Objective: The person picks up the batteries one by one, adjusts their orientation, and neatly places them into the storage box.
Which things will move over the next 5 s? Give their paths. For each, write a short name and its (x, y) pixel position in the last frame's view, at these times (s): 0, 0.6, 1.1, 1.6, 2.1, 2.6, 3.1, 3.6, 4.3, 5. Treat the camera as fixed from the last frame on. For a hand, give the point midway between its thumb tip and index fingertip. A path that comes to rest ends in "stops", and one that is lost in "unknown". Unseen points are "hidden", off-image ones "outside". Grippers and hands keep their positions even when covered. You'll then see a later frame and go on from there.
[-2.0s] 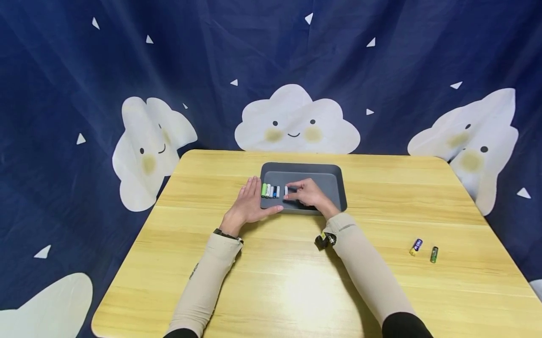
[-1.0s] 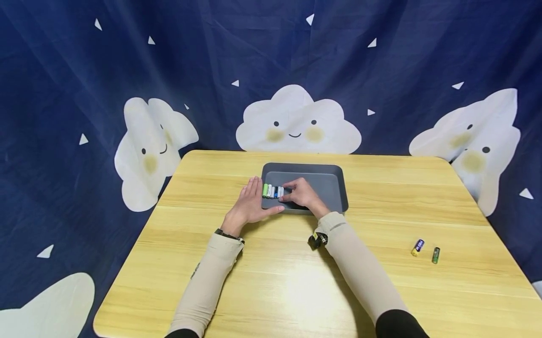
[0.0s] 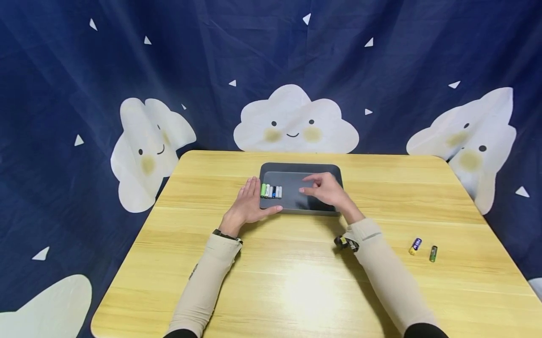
blue and gold battery: (415, 246) (415, 246) (415, 246) (416, 244) (412, 244) (412, 246) (410, 243) (397, 229) (365, 208) (330, 193)
right hand: (300, 186) (360, 194) (397, 217) (410, 245) (408, 250) (408, 252) (407, 249) (395, 234) (364, 213) (329, 195)

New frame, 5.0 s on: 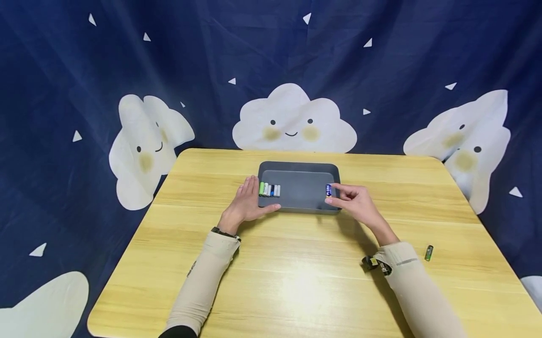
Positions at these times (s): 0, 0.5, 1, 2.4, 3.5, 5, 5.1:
blue and gold battery: (329, 192) (307, 189) (296, 188) (287, 190) (283, 190) stops
right hand: (327, 194) (306, 189) (294, 188) (284, 191) (280, 191) (358, 198) (371, 202)

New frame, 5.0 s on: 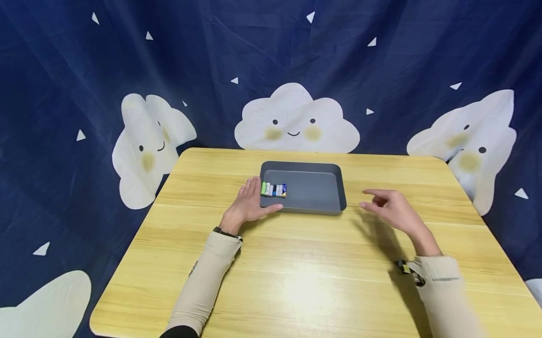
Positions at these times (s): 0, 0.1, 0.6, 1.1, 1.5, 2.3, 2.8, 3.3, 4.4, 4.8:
black and green battery: (432, 254) (432, 254) (432, 254) (432, 253) (432, 254) (425, 245) (402, 226) (381, 210) (326, 191) (313, 188)
right hand: (361, 199) (374, 202) (414, 232) (427, 253) (429, 254) (421, 246) (400, 227) (378, 212) (323, 193) (310, 188)

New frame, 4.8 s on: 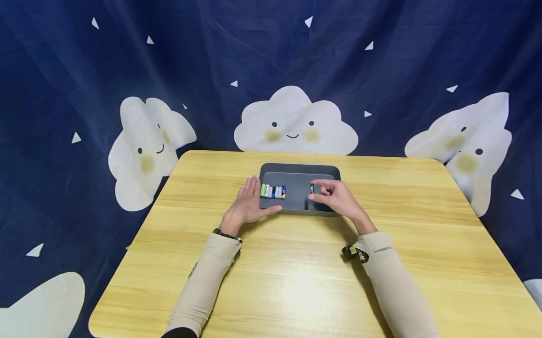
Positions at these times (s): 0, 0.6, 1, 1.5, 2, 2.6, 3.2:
black and green battery: (312, 190) (297, 189) (294, 189) (290, 191) stops
right hand: (309, 190) (293, 189) (291, 189) (287, 191) stops

